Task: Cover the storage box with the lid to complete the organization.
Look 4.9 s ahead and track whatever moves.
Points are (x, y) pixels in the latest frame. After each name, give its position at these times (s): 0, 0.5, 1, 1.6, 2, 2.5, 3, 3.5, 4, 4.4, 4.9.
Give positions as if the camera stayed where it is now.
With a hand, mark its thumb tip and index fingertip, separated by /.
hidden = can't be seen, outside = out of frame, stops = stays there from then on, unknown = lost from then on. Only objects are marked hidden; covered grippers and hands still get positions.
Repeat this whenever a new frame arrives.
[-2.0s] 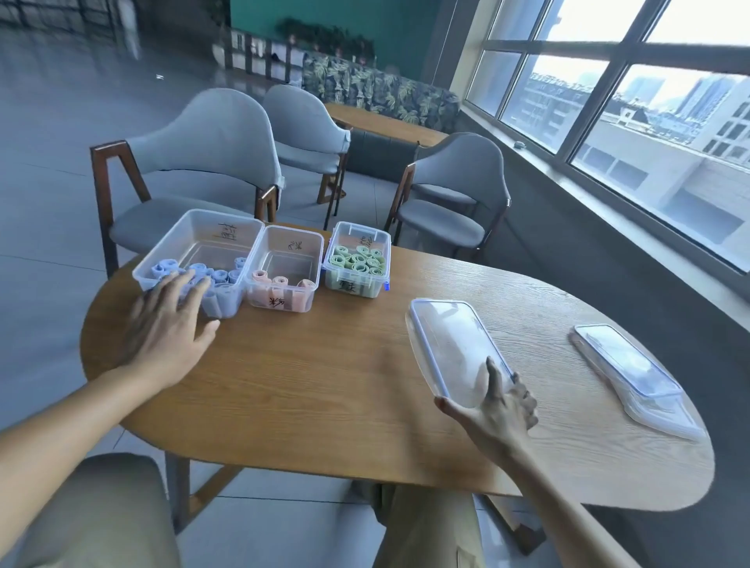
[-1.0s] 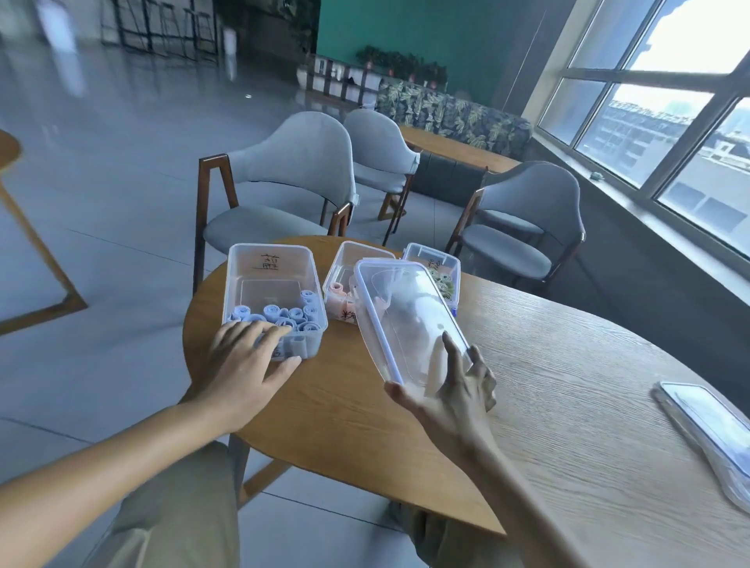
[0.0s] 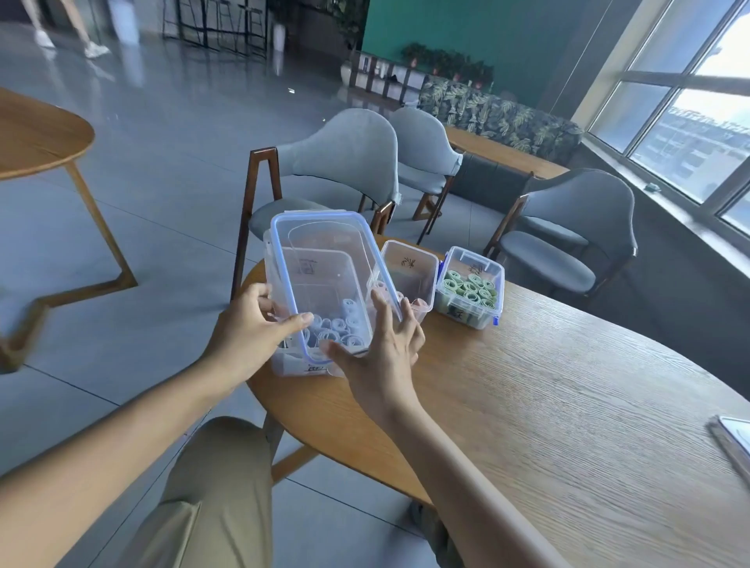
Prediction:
large clear lid with blue rim: (332, 282) (318, 285) (315, 291) (314, 303) (312, 305) (313, 308) (314, 310) (314, 308) (316, 308) (316, 302) (326, 264)
large clear box of blue rolls: (319, 319) (319, 319) (319, 319) (311, 327) (310, 330) (310, 331) (311, 333) (315, 331) (317, 331) (316, 325) (325, 285)
left hand: (312, 313)/(283, 291) (293, 307)/(274, 287) (285, 305)/(269, 286) (280, 319)/(262, 289) (269, 313)/(258, 286) (264, 317)/(259, 279) (266, 312)/(260, 277) (323, 379)/(331, 319) (317, 384)/(326, 332) (314, 361)/(327, 314) (311, 311)/(333, 275)
right hand: (325, 342)/(372, 288) (319, 334)/(359, 293) (309, 330)/(355, 294) (349, 315)/(364, 299) (347, 323)/(362, 300) (341, 335)/(353, 295) (348, 331)/(361, 290) (323, 260)/(333, 244) (319, 259)/(322, 267) (328, 258)/(337, 250) (383, 299)/(384, 283)

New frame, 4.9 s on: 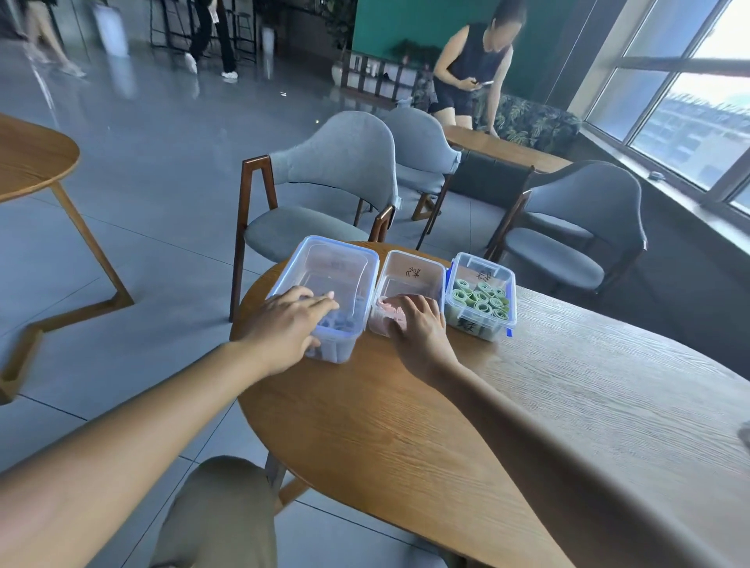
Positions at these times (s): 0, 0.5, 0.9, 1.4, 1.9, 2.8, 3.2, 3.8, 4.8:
large clear lid with blue rim: (327, 281) (337, 258) stops
large clear box of blue rolls: (327, 305) (336, 280) stops
left hand: (313, 336)/(335, 296) (311, 297)/(351, 269) (363, 319)/(388, 292) (488, 415)/(495, 381) (504, 448)/(494, 410) (501, 449)/(493, 411) (502, 448)/(492, 411) (503, 450)/(493, 412) (419, 344)/(413, 313)
right hand: (390, 318)/(390, 300) (426, 342)/(425, 320) (471, 362)/(472, 339) (599, 421)/(602, 402) outside (749, 517)/outside outside (741, 530)/outside (667, 501)/(747, 472)

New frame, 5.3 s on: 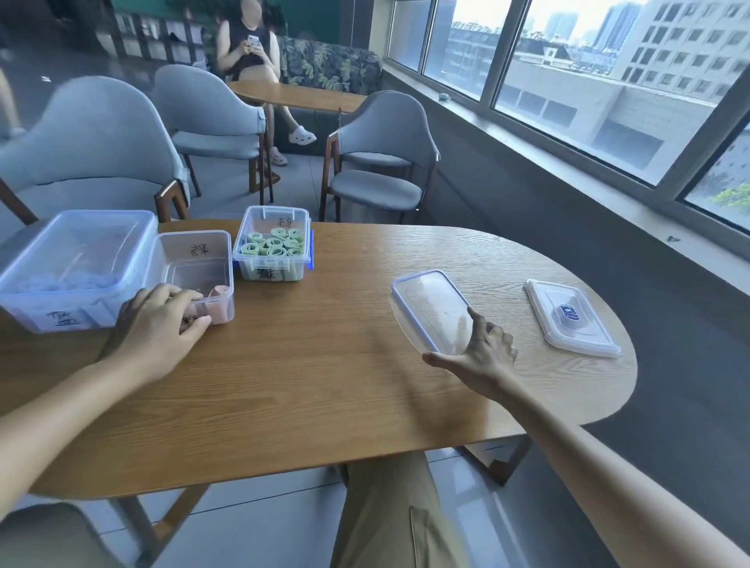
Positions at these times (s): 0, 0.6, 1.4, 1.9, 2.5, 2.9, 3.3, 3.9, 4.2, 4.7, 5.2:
medium clear box of pink rolls: (191, 279) (212, 330) (203, 359) (203, 359) (203, 359) (210, 381) (211, 382) (219, 383) (222, 382) (223, 380) (230, 378)
medium clear lid with blue rim: (434, 314) (388, 324) (244, 312) (208, 318) (210, 338) (217, 357) (217, 357) (223, 357) (224, 358) stops
left hand: (201, 323)/(193, 304) (252, 383)/(251, 364) (245, 343)/(207, 331) (194, 351)/(150, 331) (193, 363)/(164, 353) (186, 380)/(174, 356) (178, 379)/(163, 339) (178, 378)/(161, 338) (193, 375)/(189, 345) (244, 436)/(239, 382) (246, 420)/(235, 384)
right hand: (423, 356)/(473, 309) (382, 371)/(429, 318) (239, 375)/(302, 300) (259, 354)/(276, 300) (246, 364)/(267, 317) (245, 391)/(272, 331) (245, 365)/(262, 318) (250, 373)/(268, 315) (259, 328)/(278, 294) (235, 301)/(244, 309) (238, 302)/(244, 318)

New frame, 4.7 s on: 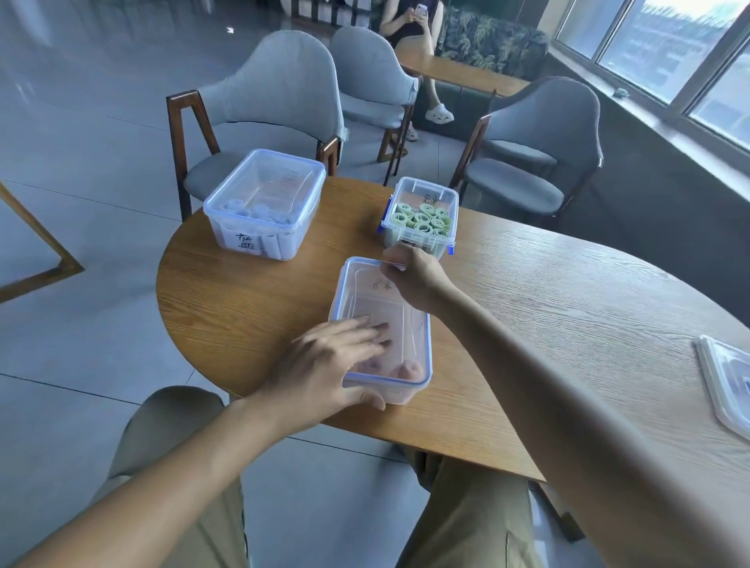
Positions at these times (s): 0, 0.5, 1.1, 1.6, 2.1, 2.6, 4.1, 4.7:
medium clear box of pink rolls: (381, 341) (382, 341) (362, 312) (346, 271) (353, 241) stops
small blue-latched box of green rolls: (421, 218) (421, 218) (422, 218) (431, 233) (452, 266) (462, 282) (473, 308) (473, 308)
medium clear lid with blue rim: (382, 320) (382, 321) (362, 295) (347, 252) (355, 222) stops
small clear lid with blue sticker: (729, 383) (729, 383) (729, 383) (729, 383) (729, 383) (729, 383) (702, 407) (685, 397)
left hand: (388, 400)/(386, 346) (391, 386)/(381, 346) (365, 363)/(368, 317) (345, 302)/(352, 258) (342, 261)/(358, 227) (425, 283)/(426, 252) (443, 363)/(454, 318) (403, 354)/(392, 318)
right hand: (388, 267)/(398, 277) (389, 268)/(392, 285) (428, 256)/(428, 237) (446, 276)/(447, 258) (469, 316)/(468, 297) (498, 339)/(495, 324) (659, 436)/(670, 425) (635, 411)/(696, 405)

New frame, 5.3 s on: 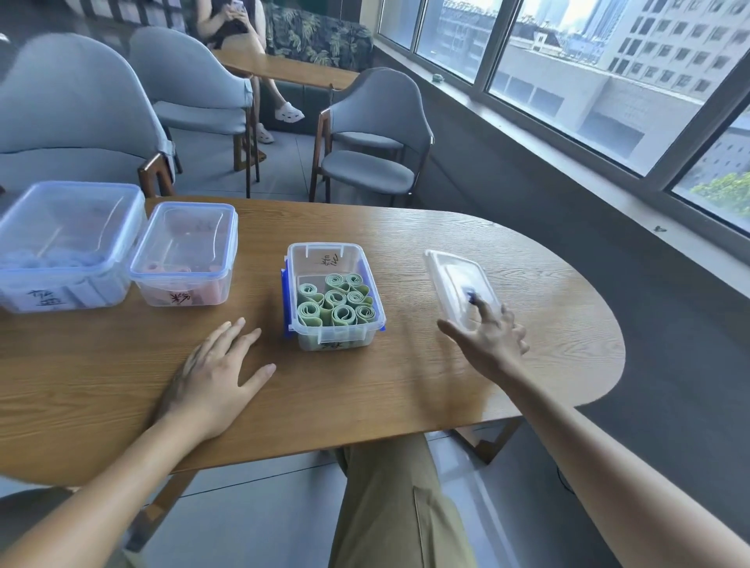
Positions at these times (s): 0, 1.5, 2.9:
small blue-latched box of green rolls: (333, 297) (329, 302) (314, 271)
small clear lid with blue sticker: (465, 294) (326, 280) (313, 247)
left hand: (269, 364)/(257, 331) (305, 304)/(289, 314) (283, 269)/(274, 257)
right hand: (439, 321)/(471, 296) (363, 299)/(360, 278) (337, 274)/(342, 278)

